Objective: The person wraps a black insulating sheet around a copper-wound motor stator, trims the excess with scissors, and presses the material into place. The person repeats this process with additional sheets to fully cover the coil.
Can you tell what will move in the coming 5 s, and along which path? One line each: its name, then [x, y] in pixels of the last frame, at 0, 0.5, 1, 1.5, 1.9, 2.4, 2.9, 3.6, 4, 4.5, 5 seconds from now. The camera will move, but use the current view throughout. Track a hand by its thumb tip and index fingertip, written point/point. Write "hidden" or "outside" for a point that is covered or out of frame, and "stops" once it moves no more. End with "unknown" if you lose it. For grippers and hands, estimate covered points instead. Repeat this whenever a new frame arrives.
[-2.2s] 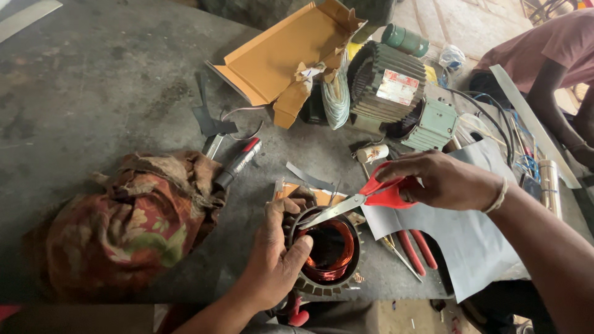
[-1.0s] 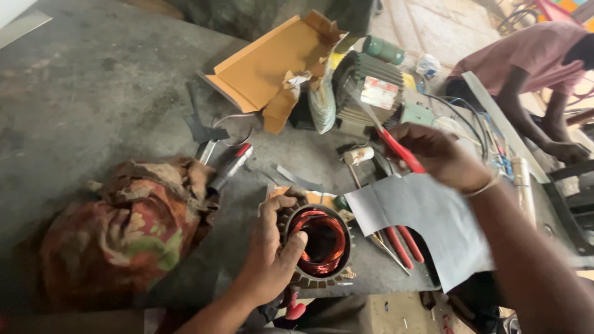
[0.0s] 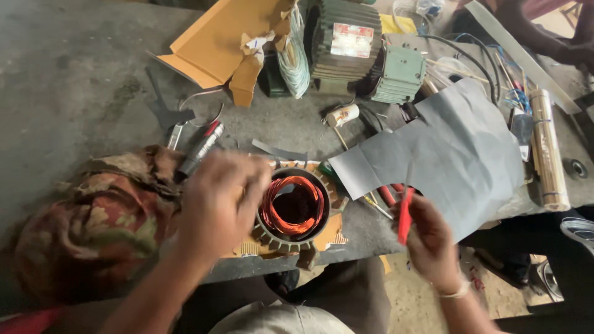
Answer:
red-handled scissors: [407, 197] [406, 182] [461, 196] [461, 257] [449, 246] [420, 239] [404, 236] [383, 241] [380, 248] [380, 246] [441, 253]
left hand: [270, 177]/[264, 167] [300, 260]/[301, 241] [295, 263]/[272, 253] [308, 269]/[307, 255] [297, 261]/[302, 247] [299, 256]/[301, 244] [294, 263]/[305, 250] [285, 254]/[278, 233] [290, 251]/[279, 234] [295, 269]/[280, 237] [293, 269]/[280, 229]
right hand: [402, 222]/[403, 194] [439, 181]/[433, 158] [495, 185]/[497, 168] [506, 258]/[469, 237] [509, 246]/[477, 243] [468, 237]/[461, 240] [450, 234]/[472, 237] [429, 244]/[473, 241] [427, 249]/[472, 247] [426, 249]/[469, 257] [519, 245]/[502, 238]

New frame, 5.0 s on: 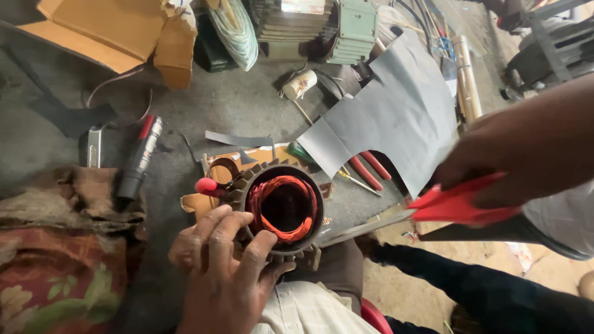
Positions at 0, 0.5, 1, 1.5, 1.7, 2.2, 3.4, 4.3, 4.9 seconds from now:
red-handled scissors: [416, 212] [401, 179] [351, 205] [384, 180] [386, 181] [380, 185] [370, 201] [361, 219] [435, 170]
left hand: [291, 266]/[274, 233] [272, 253]/[269, 239] [286, 246]/[277, 234] [281, 265]/[297, 238] [289, 270]/[303, 244] [283, 261]/[306, 244] [287, 260]/[299, 251] [288, 262]/[305, 249] [290, 286]/[293, 288]
right hand: [483, 194]/[464, 188] [428, 210]/[419, 186] [369, 225]/[369, 199] [426, 182]/[417, 159] [435, 178]/[422, 162] [427, 185]/[408, 175] [426, 192]/[398, 191] [421, 217]/[389, 214] [463, 178]/[464, 157]

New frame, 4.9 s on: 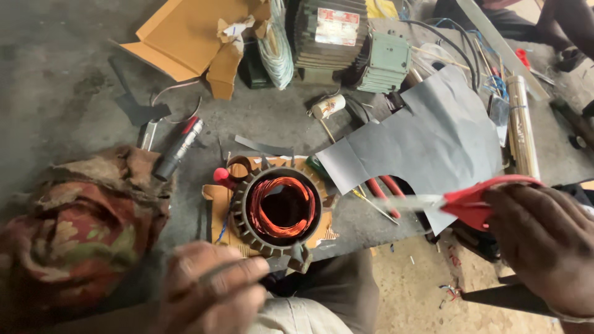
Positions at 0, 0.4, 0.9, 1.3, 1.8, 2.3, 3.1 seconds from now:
red-handled scissors: [450, 201] [370, 189] [361, 180] stops
left hand: [271, 279]/[269, 279] [308, 283]/[299, 214] [261, 180]/[268, 161] [269, 178]/[268, 171] [255, 189]/[267, 175] [262, 193]/[267, 176] [270, 188]/[270, 173]
right hand: [484, 214]/[484, 191] [385, 212]/[390, 203] [387, 205]/[388, 193] [336, 307]/[328, 298] outside outside [382, 316]/[330, 306]

